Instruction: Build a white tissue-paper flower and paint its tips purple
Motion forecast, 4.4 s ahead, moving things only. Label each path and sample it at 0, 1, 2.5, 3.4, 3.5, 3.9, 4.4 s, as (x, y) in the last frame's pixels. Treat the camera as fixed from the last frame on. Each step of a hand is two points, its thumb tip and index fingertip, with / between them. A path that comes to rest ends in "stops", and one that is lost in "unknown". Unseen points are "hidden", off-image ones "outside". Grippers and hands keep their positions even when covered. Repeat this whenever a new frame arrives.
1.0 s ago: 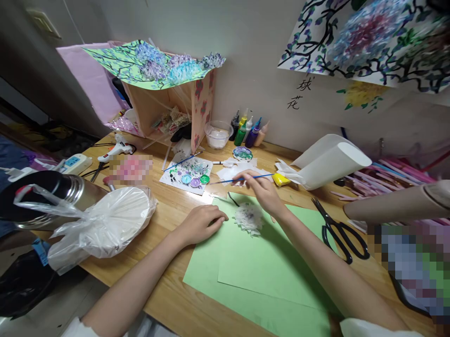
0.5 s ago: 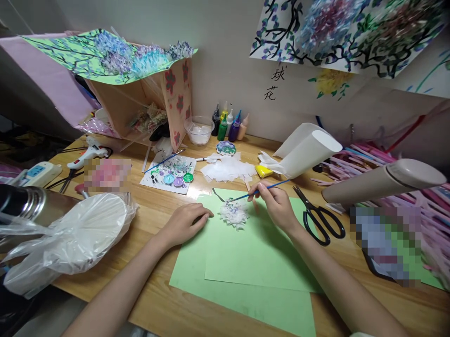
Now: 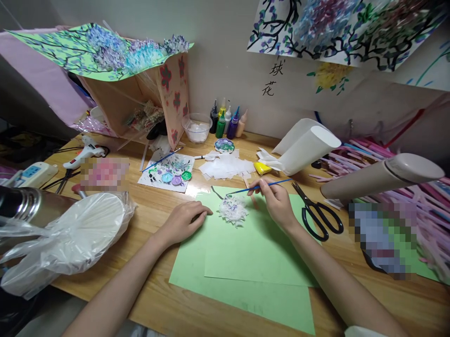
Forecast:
blue paintbrush: (258, 187) (231, 184) (263, 196) (276, 201) (276, 200) (275, 196) (191, 177)
right hand: (257, 183)/(247, 190) (230, 181)/(217, 184) (262, 189)/(256, 203) (279, 192)/(265, 202) (279, 192)/(265, 202) (277, 189)/(265, 201) (184, 178)/(182, 182)

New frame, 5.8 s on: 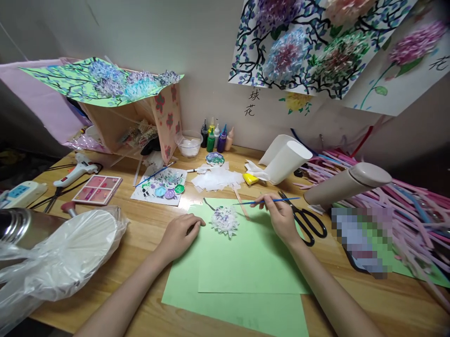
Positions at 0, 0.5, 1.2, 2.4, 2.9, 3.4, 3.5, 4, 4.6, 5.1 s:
blue paintbrush: (266, 201) (264, 206) (193, 182) (222, 183) (245, 195) (212, 185) (197, 188) (186, 187) (262, 200) (255, 214)
left hand: (199, 223)/(204, 227) (200, 222)/(204, 227) (199, 225)/(204, 228) (199, 224)/(205, 227) (199, 224)/(205, 227) (199, 225)/(205, 227) (199, 225)/(205, 227) (198, 225)/(204, 228) (199, 223)/(204, 226) (245, 225)/(256, 210)
right hand: (262, 198)/(254, 203) (265, 199)/(258, 208) (190, 181)/(186, 188) (221, 171)/(218, 187) (249, 183)/(244, 196) (212, 181)/(204, 188) (194, 187)/(187, 193) (179, 186)/(176, 195) (266, 191)/(257, 203) (246, 214)/(240, 220)

